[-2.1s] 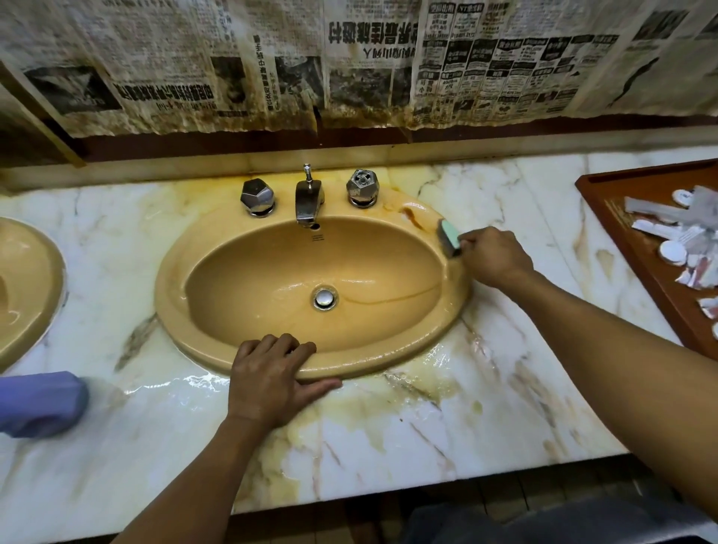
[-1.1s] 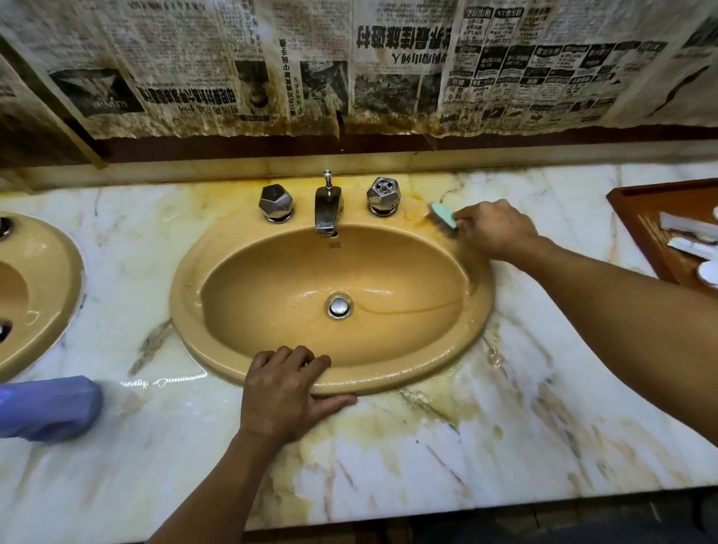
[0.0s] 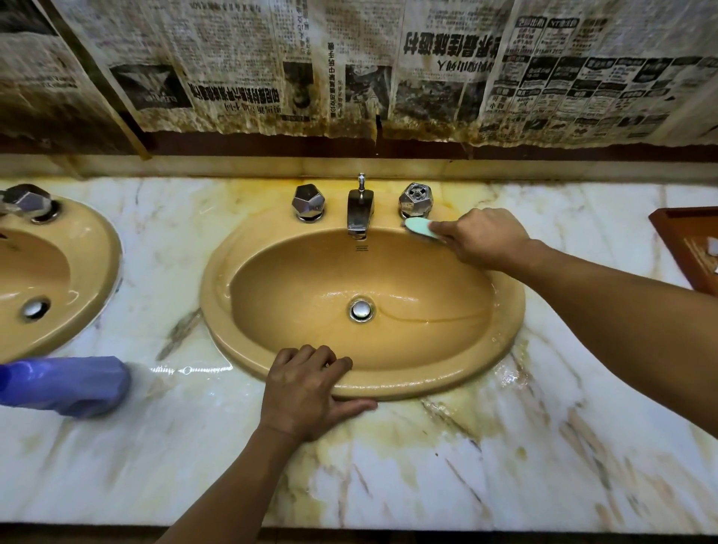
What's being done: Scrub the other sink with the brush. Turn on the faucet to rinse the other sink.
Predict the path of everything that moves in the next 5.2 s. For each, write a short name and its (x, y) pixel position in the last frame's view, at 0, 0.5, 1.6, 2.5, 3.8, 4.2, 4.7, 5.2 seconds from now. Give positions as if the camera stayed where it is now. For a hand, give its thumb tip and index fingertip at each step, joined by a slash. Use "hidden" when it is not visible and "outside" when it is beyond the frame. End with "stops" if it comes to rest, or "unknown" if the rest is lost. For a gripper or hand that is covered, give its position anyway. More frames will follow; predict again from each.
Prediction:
green scrub brush: (426, 229) (443, 220) (426, 192) (437, 207) (151, 322) (150, 328) stops
left hand: (375, 398)/(344, 368) (376, 397)/(343, 367) (375, 398)/(343, 367) (376, 399)/(344, 367) (163, 433)/(174, 414) (165, 419)/(181, 405) (277, 340)/(271, 350) (280, 342)/(273, 351)
right hand: (445, 231)/(432, 220) (460, 221)/(450, 216) (440, 191)/(431, 184) (448, 209)/(442, 209) (179, 351)/(162, 349) (199, 311)/(185, 290) (400, 197)/(430, 185) (400, 212)/(417, 202)

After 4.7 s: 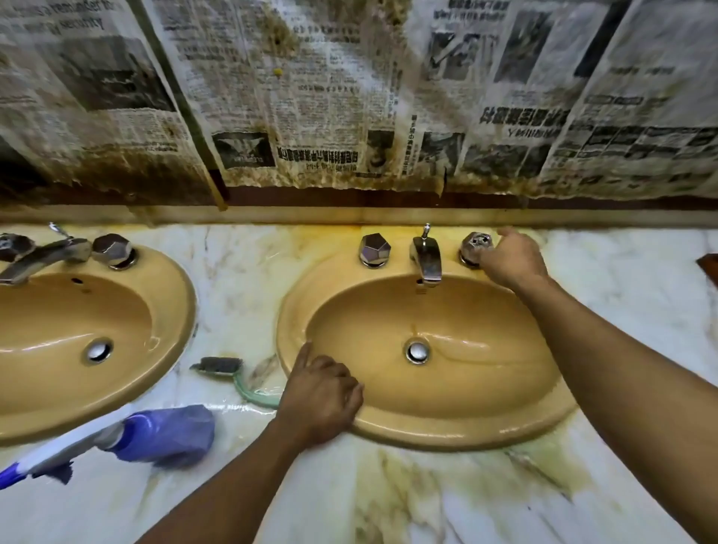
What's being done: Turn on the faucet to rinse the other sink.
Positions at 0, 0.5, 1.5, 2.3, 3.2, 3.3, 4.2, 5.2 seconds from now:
left hand: (358, 386)/(347, 396) (359, 387)/(347, 396) (367, 381)/(370, 377) (381, 333)/(397, 305) (387, 363)/(390, 330) (380, 359)/(383, 324) (384, 406)/(386, 398) (393, 397)/(387, 374)
right hand: (473, 248)/(498, 236) (466, 259)/(481, 250) (431, 296)/(417, 296) (449, 301)/(421, 306) (428, 295)/(407, 295) (399, 304)/(383, 315) (445, 299)/(427, 315) (461, 324)/(446, 348)

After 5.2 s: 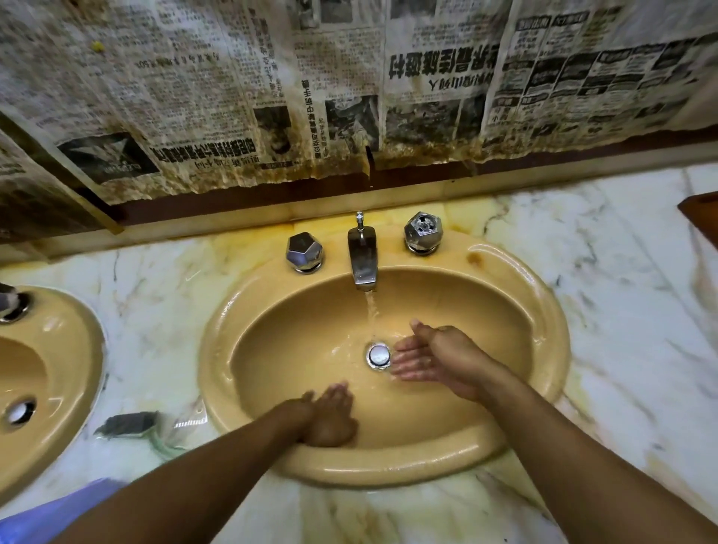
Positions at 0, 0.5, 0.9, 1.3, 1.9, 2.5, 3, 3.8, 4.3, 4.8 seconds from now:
left hand: (350, 418)/(346, 388) (329, 418)/(340, 398) (380, 286)/(397, 287) (371, 338)/(388, 341) (390, 315)/(417, 320) (372, 296)/(421, 303) (344, 283)/(375, 278) (287, 329)/(309, 279) (334, 293)/(345, 245) (334, 308)/(341, 252)
right hand: (412, 325)/(399, 355) (404, 373)/(405, 398) (414, 428)/(416, 422) (419, 409)/(418, 373) (427, 394)/(423, 361) (454, 329)/(426, 298) (446, 321)/(421, 289) (385, 302)/(364, 294) (394, 288)/(368, 282) (414, 252)/(388, 249)

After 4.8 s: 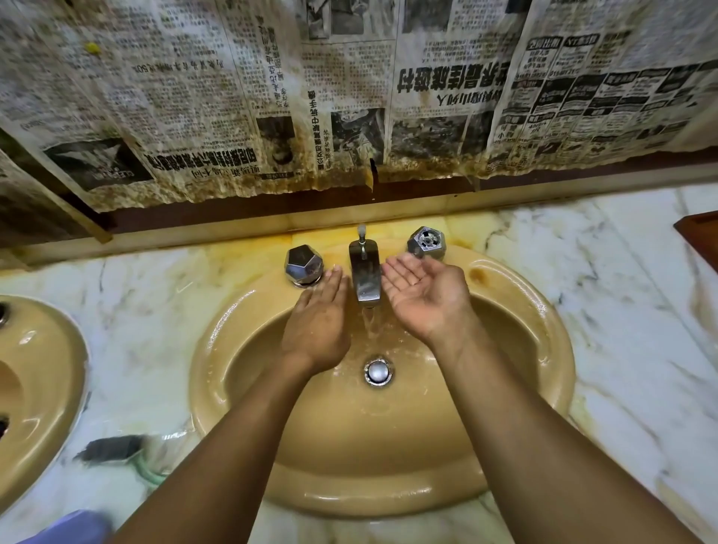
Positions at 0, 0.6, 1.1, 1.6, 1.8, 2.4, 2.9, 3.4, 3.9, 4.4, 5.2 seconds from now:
left hand: (334, 324)/(342, 266) (344, 319)/(340, 259) (338, 297)/(350, 271) (368, 269)/(365, 246) (380, 300)/(381, 260) (376, 295)/(385, 259) (347, 277)/(361, 255) (336, 255)/(378, 265) (334, 258)/(365, 264) (339, 239)/(364, 253) (345, 233)/(363, 238)
right hand: (418, 268)/(391, 264) (420, 266)/(388, 270) (410, 282)/(384, 289) (394, 311)/(370, 315) (434, 280)/(404, 281) (403, 307)/(383, 305) (425, 296)/(396, 306) (410, 243)/(387, 253) (424, 299)/(396, 295) (408, 320)/(381, 322) (399, 315)/(370, 321)

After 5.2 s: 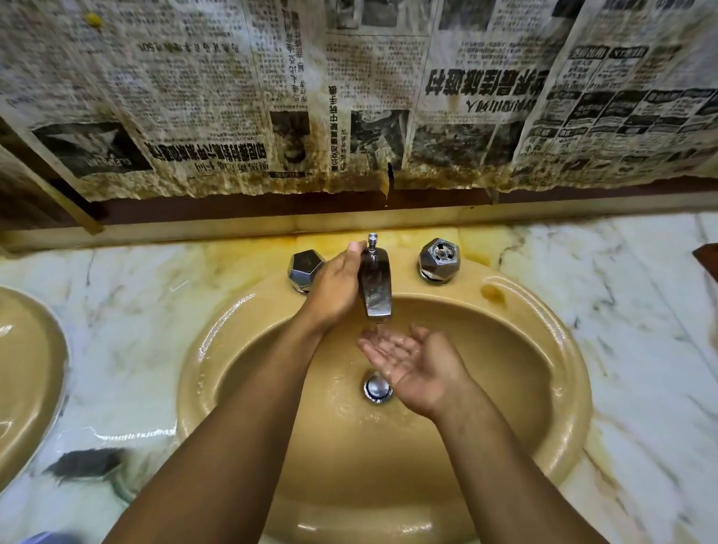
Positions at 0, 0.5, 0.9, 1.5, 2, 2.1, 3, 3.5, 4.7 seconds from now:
left hand: (356, 240)/(372, 246) (341, 280)/(357, 273) (331, 280)/(297, 249) (318, 250)/(311, 252) (308, 259)/(309, 256) (305, 266)/(304, 259) (334, 300)/(295, 251) (284, 333)/(260, 277) (236, 390)/(207, 335)
right hand: (407, 331)/(377, 336) (391, 242)/(367, 262) (398, 303)/(363, 305) (434, 321)/(407, 310) (422, 280)/(402, 273) (420, 321)/(393, 318) (380, 305)/(349, 304) (382, 282)/(328, 306) (338, 325)/(312, 325)

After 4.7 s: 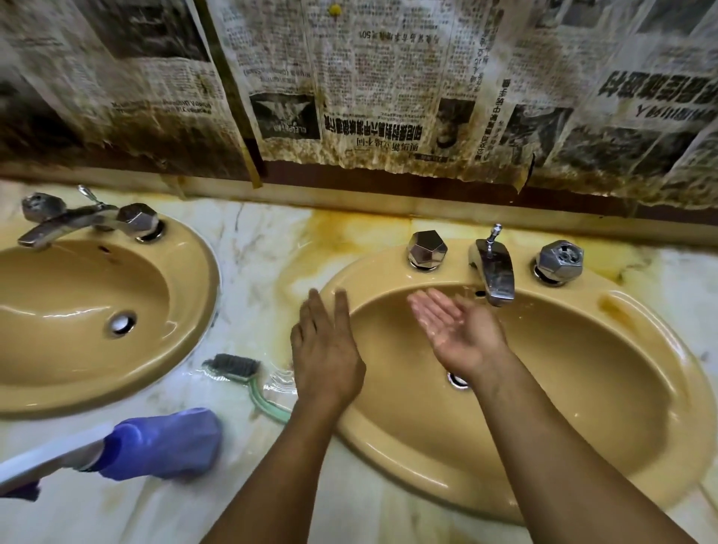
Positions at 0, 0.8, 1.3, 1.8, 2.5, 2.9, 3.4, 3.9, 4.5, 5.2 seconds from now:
left hand: (348, 340)/(334, 287) (352, 399)/(321, 342) (371, 316)/(362, 253) (339, 369)/(322, 320) (367, 404)/(362, 348) (373, 472)/(366, 412) (411, 504)/(397, 426) (395, 486)/(375, 418) (427, 506)/(393, 432) (485, 530)/(450, 446)
right hand: (451, 303)/(425, 298) (393, 292)/(371, 306) (430, 281)/(403, 275) (431, 299)/(409, 297) (504, 320)/(490, 308) (446, 343)/(424, 358) (572, 442)/(561, 479) (502, 316)/(486, 310) (513, 389)/(492, 402) outside

